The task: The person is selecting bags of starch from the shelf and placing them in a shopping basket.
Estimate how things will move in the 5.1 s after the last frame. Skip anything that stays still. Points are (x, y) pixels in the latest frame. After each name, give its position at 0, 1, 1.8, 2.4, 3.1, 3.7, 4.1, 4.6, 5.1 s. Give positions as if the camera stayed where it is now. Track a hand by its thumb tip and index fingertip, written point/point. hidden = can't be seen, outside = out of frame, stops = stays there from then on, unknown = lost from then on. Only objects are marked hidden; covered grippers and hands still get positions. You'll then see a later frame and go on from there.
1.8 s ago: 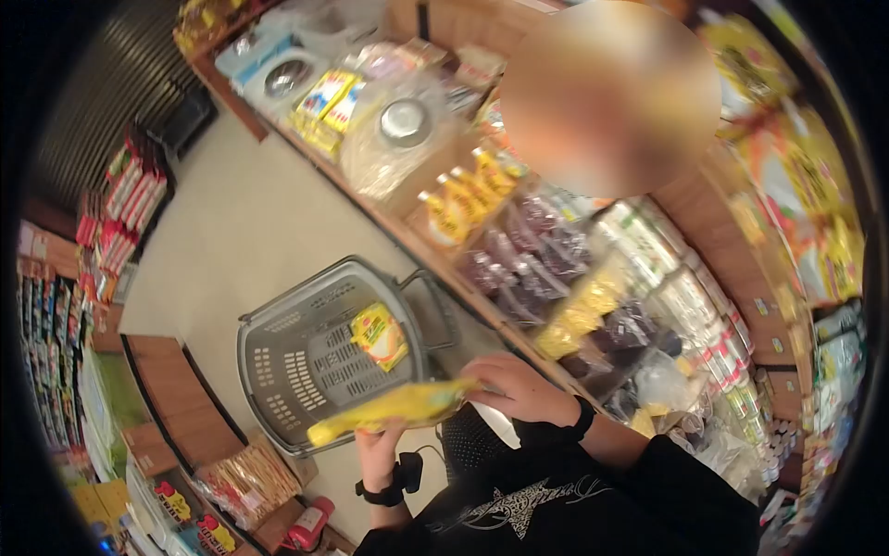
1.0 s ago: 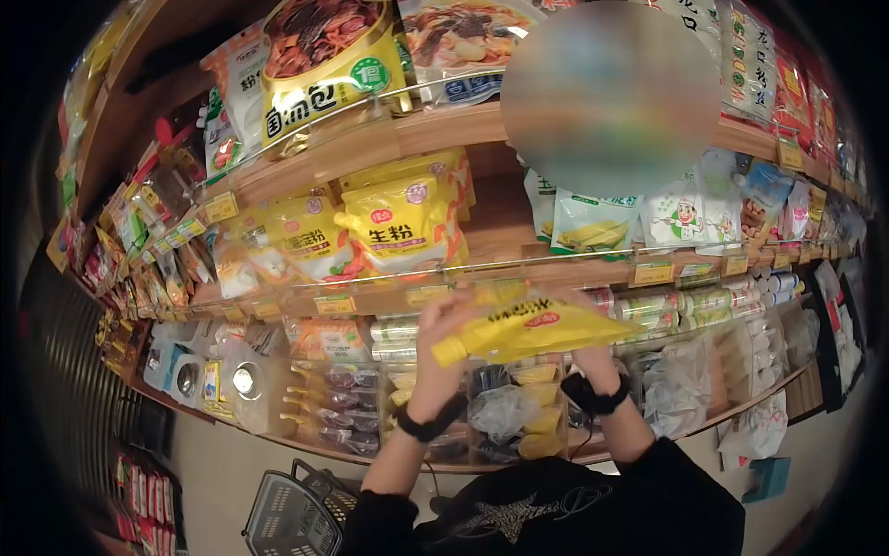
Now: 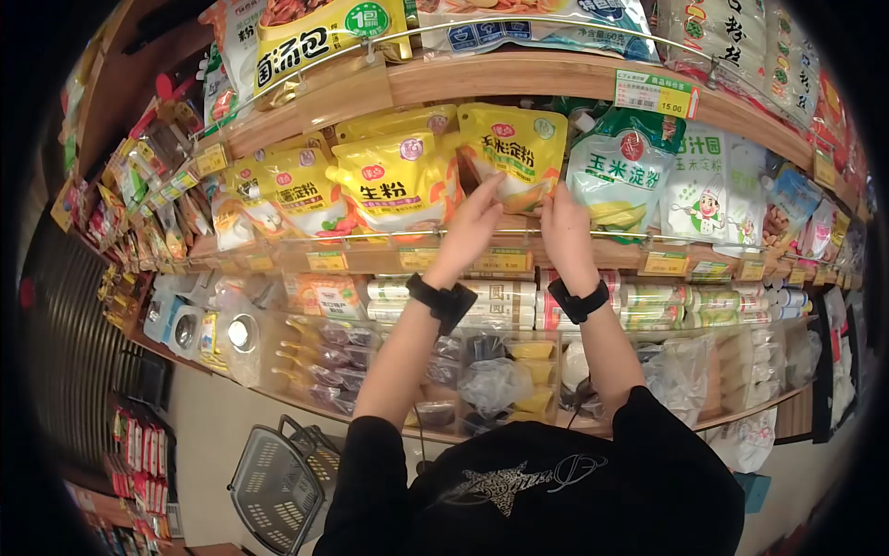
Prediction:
yellow corn starch pouch: (314, 467) (314, 467) (314, 467) (314, 467) (325, 468) (294, 478) (219, 470) (222, 436) (378, 410)
left hand: (500, 207)/(500, 177) (500, 280)/(511, 252) (310, 464)/(309, 453) (257, 508)/(258, 507) (332, 481)/(337, 483) (296, 487)/(304, 486) (232, 493)/(237, 488) (233, 463)/(235, 451) (365, 435)/(374, 423)
right hand: (546, 195)/(552, 195) (540, 201)/(544, 176) (350, 373)/(358, 372) (250, 478)/(244, 471) (324, 466)/(326, 459) (297, 478)/(302, 478) (229, 473)/(231, 459) (240, 461)/(242, 453) (399, 438)/(399, 418)

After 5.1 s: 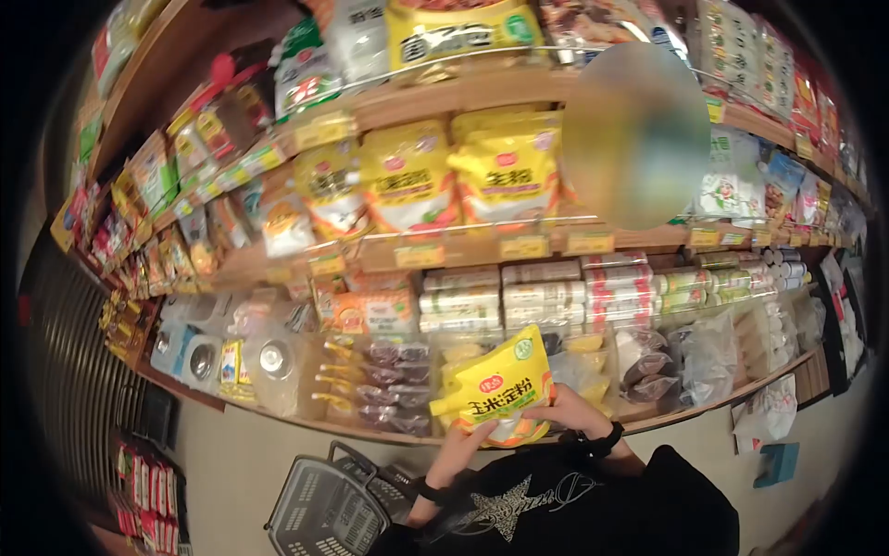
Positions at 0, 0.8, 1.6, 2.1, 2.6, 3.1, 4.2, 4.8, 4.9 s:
yellow corn starch pouch: (500, 393) (608, 173) (600, 157) (600, 156) (593, 161) stops
gray shopping basket: (326, 512) (326, 512) (326, 512) (326, 512) (326, 512) (329, 521) (297, 503) (284, 494) (277, 496)
left hand: (491, 422)/(495, 409) (615, 212)/(578, 168) (624, 213)/(586, 165) (618, 246)/(600, 204) (498, 388)/(485, 363) (410, 493)/(390, 485) (336, 482)/(330, 474) (338, 474)/(329, 466) (334, 450)/(329, 438)
right hand: (525, 418)/(518, 401) (624, 192)/(618, 182) (621, 186)/(622, 177) (626, 188)/(635, 164) (624, 231)/(622, 212) (538, 289)/(537, 284) (385, 364)/(386, 357) (359, 321)/(359, 311) (353, 299)/(353, 288)

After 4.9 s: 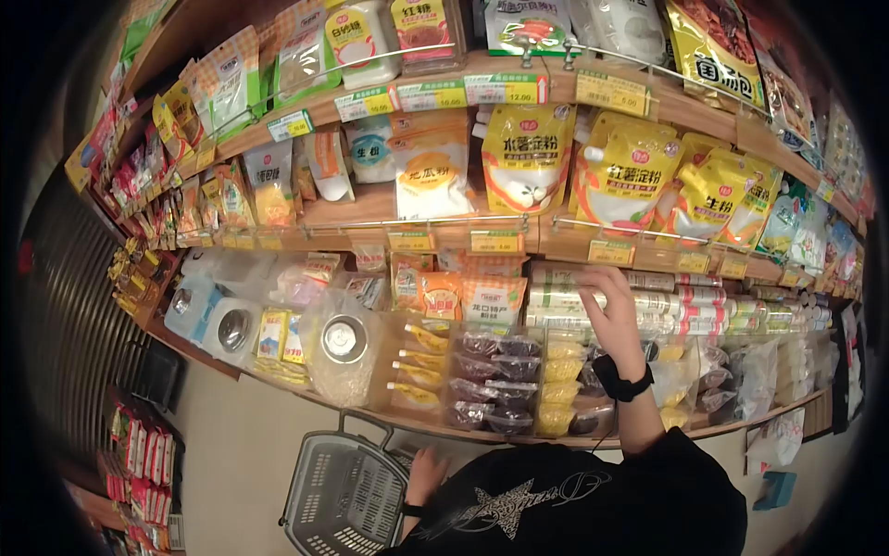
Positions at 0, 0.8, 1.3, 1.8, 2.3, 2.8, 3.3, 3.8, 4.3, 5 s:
yellow cassava starch pouch: (526, 158) (520, 168) (506, 235) (426, 425) (427, 485) (374, 482) (380, 489) stops
left hand: (451, 458)/(439, 443) (516, 186)/(506, 180) (471, 259)/(476, 243) (427, 459)/(400, 446) (396, 517)/(385, 507) (359, 509)/(349, 510) (379, 452)/(374, 444) (478, 280)/(480, 260) (519, 176)/(490, 146) (518, 158)/(513, 163)
right hand: (586, 293)/(587, 280) (554, 204)/(573, 164) (537, 250)/(547, 225) (439, 442)/(431, 437) (401, 503)/(400, 502) (380, 488)/(379, 475) (411, 426)/(412, 425) (538, 257)/(537, 245) (538, 185)/(558, 163) (526, 183)/(549, 154)

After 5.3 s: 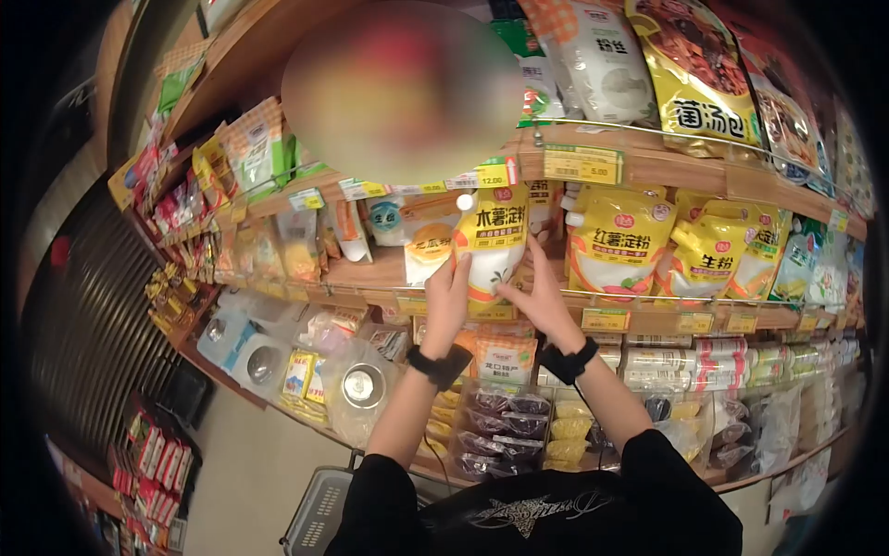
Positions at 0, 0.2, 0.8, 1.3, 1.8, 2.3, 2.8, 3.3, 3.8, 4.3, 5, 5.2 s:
yellow cassava starch pouch: (493, 243) (464, 293) (393, 465) (395, 521) (383, 519) stops
yellow cassava starch pouch: (543, 206) (543, 206) (543, 206) (543, 206) (543, 206) (543, 206) (523, 210) (519, 225) (494, 227) (440, 346) (353, 506) (355, 528)
left hand: (466, 255)/(468, 259) (425, 315)/(438, 312) (373, 498)/(369, 480) (373, 546)/(368, 542) (382, 534)/(376, 529) (417, 438)/(421, 428) (504, 235)/(500, 219) (500, 215)/(496, 198) (465, 205)/(472, 209) (425, 378)/(442, 373) (369, 528)/(382, 519) (375, 545)/(385, 536)
right hand: (499, 286)/(529, 234) (481, 339)/(505, 285) (391, 482)/(386, 474) (378, 530)/(374, 529) (391, 505)/(390, 507) (461, 412)/(454, 410) (532, 244)/(537, 225) (536, 220)/(542, 211) (509, 231)/(515, 231) (461, 372)/(459, 343) (382, 512)/(378, 507) (382, 528)/(379, 525)

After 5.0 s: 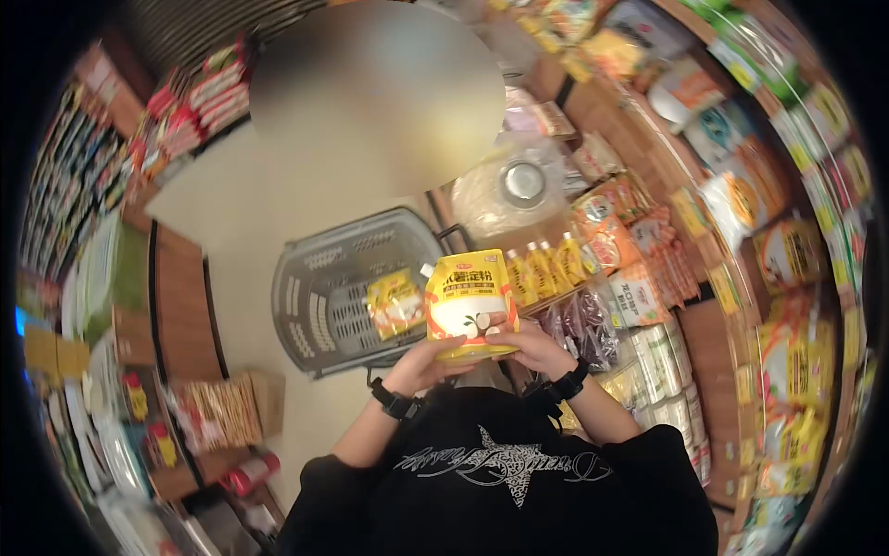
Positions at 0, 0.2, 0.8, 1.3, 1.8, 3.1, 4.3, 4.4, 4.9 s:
yellow cassava starch pouch: (471, 303) (427, 316) (388, 292) (399, 294) (399, 294) (399, 294) (399, 294) (399, 294) hidden
yellow cassava starch pouch: (789, 256) (789, 256) (789, 256) (789, 256) (789, 256) (772, 256) (478, 309) (458, 319) (407, 312)
left hand: (458, 337)/(469, 335) (421, 347)/(434, 343) (389, 323)/(387, 312) (474, 293)/(478, 289) (741, 283)/(744, 280) (792, 221)/(791, 225) (477, 348)/(477, 320) (454, 347)/(452, 325) (390, 320)/(384, 307)
right hand: (492, 335)/(482, 322) (450, 339)/(443, 329) (428, 311)/(428, 306) (514, 307)/(507, 305) (743, 317)/(739, 303) (790, 276)/(786, 275) (504, 342)/(501, 337) (482, 340)/(478, 335) (425, 310)/(422, 311)

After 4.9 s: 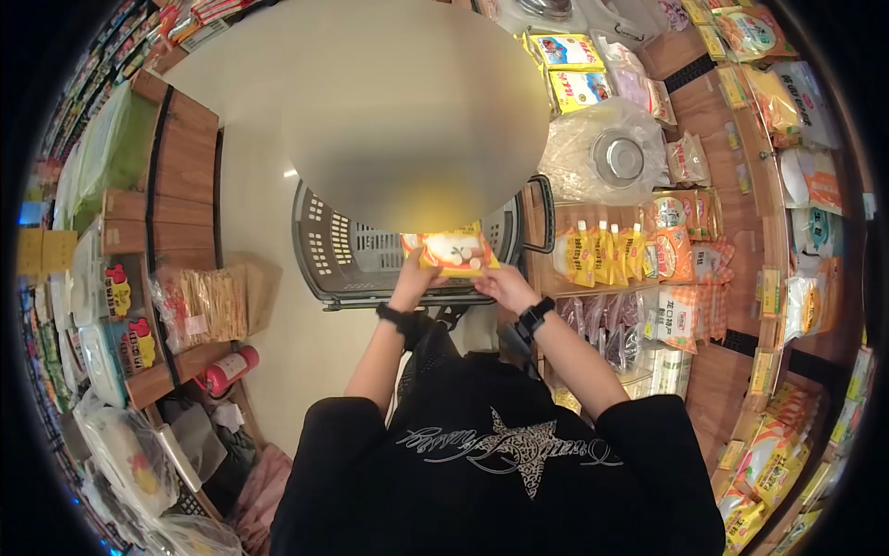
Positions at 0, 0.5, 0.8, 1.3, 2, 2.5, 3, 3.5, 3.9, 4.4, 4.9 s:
yellow cassava starch pouch: (450, 250) (440, 228) (440, 228) (440, 228) (440, 228) (440, 228) (440, 228) (440, 228) (440, 228) (440, 228) hidden
yellow sweet potato starch pouch: (771, 445) (771, 445) (771, 445) (771, 445) (719, 447) (727, 403) (556, 259) (423, 255) (391, 232) (391, 232) hidden
left hand: (440, 267)/(435, 247) (496, 276)/(492, 261) (654, 337)/(657, 325) (741, 460)/(753, 449) (750, 448)/(753, 451) (724, 438)/(726, 430) (553, 332)/(564, 281) (399, 267)/(401, 255) (378, 264)/(372, 254) (561, 302)/(567, 292) (717, 459)/(721, 454)
right hand: (483, 267)/(478, 265) (558, 296)/(546, 292) (672, 381)/(670, 371) (719, 499)/(724, 494) (734, 489)/(744, 483) (722, 469)/(739, 454) (590, 335)/(610, 288) (422, 258)/(419, 249) (437, 265)/(440, 259) (628, 351)/(626, 340) (710, 489)/(715, 487)

